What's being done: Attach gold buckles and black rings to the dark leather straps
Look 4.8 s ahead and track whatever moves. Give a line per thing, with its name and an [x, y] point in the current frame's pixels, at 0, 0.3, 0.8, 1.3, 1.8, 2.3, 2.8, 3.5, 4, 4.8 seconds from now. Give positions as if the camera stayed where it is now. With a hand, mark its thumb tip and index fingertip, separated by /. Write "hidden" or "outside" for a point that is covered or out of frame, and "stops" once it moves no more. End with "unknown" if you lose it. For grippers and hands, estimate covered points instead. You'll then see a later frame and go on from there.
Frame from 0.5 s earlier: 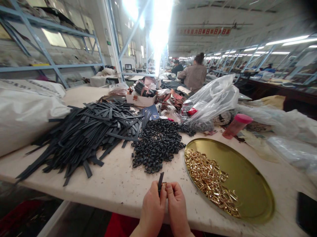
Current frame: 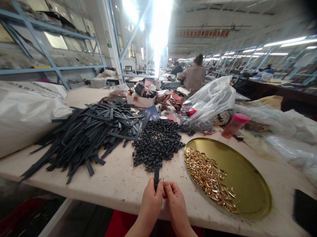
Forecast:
dark leather strap: [157, 180] [155, 192] [157, 188] [160, 190] [158, 193] [165, 195] [165, 202] [164, 202] [168, 203] [162, 184]
gold buckle: [162, 182] [162, 184] [165, 186] [167, 188] [168, 194] [173, 186] [172, 191] [166, 196] [164, 202] hidden
left hand: [162, 180]/[162, 186] [162, 182]/[162, 188] [166, 183]/[164, 189] [168, 188]/[168, 192] [168, 191]/[168, 195] [166, 196]/[168, 204] [166, 206]/[168, 212] [166, 205]/[166, 213] [169, 207]/[167, 214] [164, 188]/[162, 184]
right hand: [167, 181]/[163, 191] [167, 186]/[164, 189] [167, 188]/[165, 185] [167, 190]/[168, 185] [169, 195]/[168, 189] [176, 186]/[175, 182] [174, 191]/[173, 190] [168, 194]/[167, 197] [170, 197]/[167, 203] [170, 171]/[168, 183]

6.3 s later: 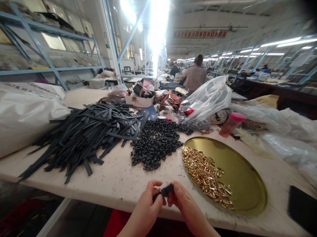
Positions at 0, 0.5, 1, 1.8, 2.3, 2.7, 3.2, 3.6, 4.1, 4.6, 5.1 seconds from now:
dark leather strap: [162, 194] [156, 194] [161, 200] [166, 235] [167, 224] [168, 226] [165, 224] [166, 222] [165, 220] [164, 217] [164, 220]
gold buckle: [161, 194] [164, 189] [175, 196] [177, 228] [179, 215] hidden hidden hidden [177, 217] [178, 211] [182, 219]
black ring: [169, 189] [160, 192] [164, 199] [168, 233] [170, 224] [169, 223] [168, 223] [168, 221] [167, 220] [166, 217] [168, 220]
left hand: [162, 195]/[163, 187] [160, 195]/[158, 195] [166, 207]/[165, 202] outside/[172, 222] [168, 223]/[169, 234] [168, 226]/outside [166, 232]/outside [167, 227]/outside [163, 223]/outside [163, 220]/[162, 230] [164, 228]/outside
right hand: [173, 184]/[167, 193] [162, 193]/[163, 196] [166, 196]/[166, 194] [172, 227]/[170, 233] [173, 218]/[172, 221] [174, 225]/[172, 229] [172, 217]/[170, 221] [171, 218]/[169, 222] [171, 219]/[168, 222] [170, 212]/[168, 217] [172, 214]/[166, 212]

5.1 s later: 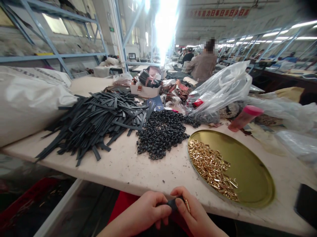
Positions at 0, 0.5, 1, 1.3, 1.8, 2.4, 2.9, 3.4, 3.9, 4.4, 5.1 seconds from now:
dark leather strap: [170, 205] [172, 207] [168, 200] [167, 197] [166, 202] [160, 178] [155, 176] [149, 174] [157, 171] stops
gold buckle: [187, 205] [189, 207] [184, 204] hidden hidden hidden hidden hidden [179, 180] stops
black ring: [173, 205] [175, 207] [171, 200] [170, 198] [169, 202] [167, 178] [169, 179] [172, 179] stops
dark leather strap: hidden hidden hidden hidden hidden hidden [125, 127] [160, 177] [154, 175] [123, 160] [135, 195]
black ring: hidden hidden hidden hidden hidden hidden hidden hidden hidden [175, 154] [175, 182]
left hand: [169, 212]/[170, 219] [170, 212]/[172, 224] [168, 204]/[170, 211] [158, 195]/[164, 196] [165, 206]/[164, 204] [152, 173]/[151, 169] [133, 128]/[132, 124] [164, 186]/[170, 172] [157, 175]/[155, 161] [118, 157]/[117, 150] [137, 174]/[135, 180]
right hand: [177, 200]/[171, 198] [179, 202]/[172, 199] [175, 201]/[169, 192] [174, 190]/[174, 203] [171, 196]/[173, 206] [168, 184]/[168, 176] unknown

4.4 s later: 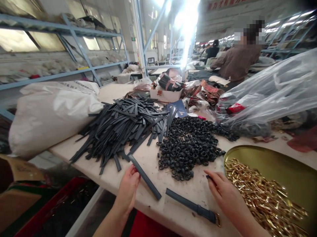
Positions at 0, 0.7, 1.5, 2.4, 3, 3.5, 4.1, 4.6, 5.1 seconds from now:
dark leather strap: [145, 176] outside outside [206, 210] [215, 234] [211, 213] [207, 194] [206, 207] [205, 234]
black ring: [209, 178] [220, 235] outside [218, 207] [218, 236] hidden hidden hidden hidden
gold buckle: hidden hidden hidden hidden hidden hidden [223, 200] [221, 223] [208, 230]
left hand: [139, 172]/[138, 163] [163, 205]/[160, 212] outside [207, 214]/[201, 220] outside unknown
right hand: [210, 181]/[204, 172] outside/[221, 235] outside [225, 210]/[222, 211] outside/[219, 233] [250, 206]/[242, 203] [226, 201]/[226, 204] [220, 227]/[213, 215] [214, 233]/[207, 223]

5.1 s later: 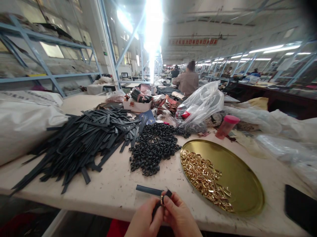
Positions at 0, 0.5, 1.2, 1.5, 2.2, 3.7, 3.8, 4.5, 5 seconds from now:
dark leather strap: [160, 203] [163, 199] [161, 199] [152, 186] [159, 192] [154, 204] [155, 204] [164, 222] [165, 228]
gold buckle: [162, 199] [161, 201] [159, 198] hidden hidden [163, 196] [163, 195] [175, 215] [177, 221]
black ring: hidden hidden hidden hidden [166, 186] [158, 201] [158, 201] [166, 221] [167, 227]
left hand: [164, 208]/[167, 212] [165, 201]/[163, 210] [164, 205]/[157, 206] [158, 187]/[158, 190] [162, 192]/[165, 199] [161, 204]/[159, 203] [162, 204]/[160, 205] [165, 226]/[167, 218] [166, 233]/outside
right hand: [164, 198]/[163, 197] [166, 193]/[164, 201] [161, 198]/[165, 204] [161, 168]/[157, 170] [167, 181]/[161, 180] [162, 203]/[162, 205] [164, 199]/[165, 203] [167, 213]/[167, 217] [169, 217]/[168, 224]

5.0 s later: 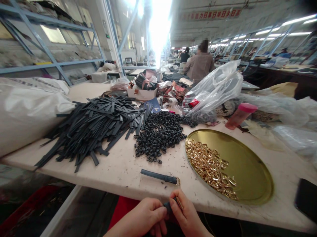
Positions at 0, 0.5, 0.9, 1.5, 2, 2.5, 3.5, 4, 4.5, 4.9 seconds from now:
dark leather strap: [166, 207] [166, 197] [164, 197] [167, 208] [169, 199] [167, 190] [170, 184] [155, 175] [156, 173] [156, 172]
gold buckle: [178, 202] [178, 193] [175, 195] [176, 208] [182, 199] [179, 189] [180, 185] hidden hidden hidden
black ring: [168, 207] [168, 197] [166, 198] [169, 198] [171, 199] [169, 192] hidden hidden hidden hidden
dark leather strap: hidden hidden hidden hidden hidden hidden [115, 139] [115, 139] [122, 141] [145, 168]
left hand: [167, 211]/[169, 219] [166, 202]/[165, 212] [165, 201]/[163, 212] [170, 210]/[168, 225] [171, 203]/[172, 216] [168, 196]/[171, 206] [169, 182]/[169, 192] [128, 148]/[129, 148] [116, 150]/[117, 149] [143, 172]/[147, 173]
right hand: [171, 199]/[170, 204] [169, 190]/[168, 195] [169, 191]/[167, 197] [171, 207]/[169, 209] [176, 197]/[172, 197] [172, 186]/[167, 190] [173, 179]/[167, 182] [165, 179]/[166, 168] unknown

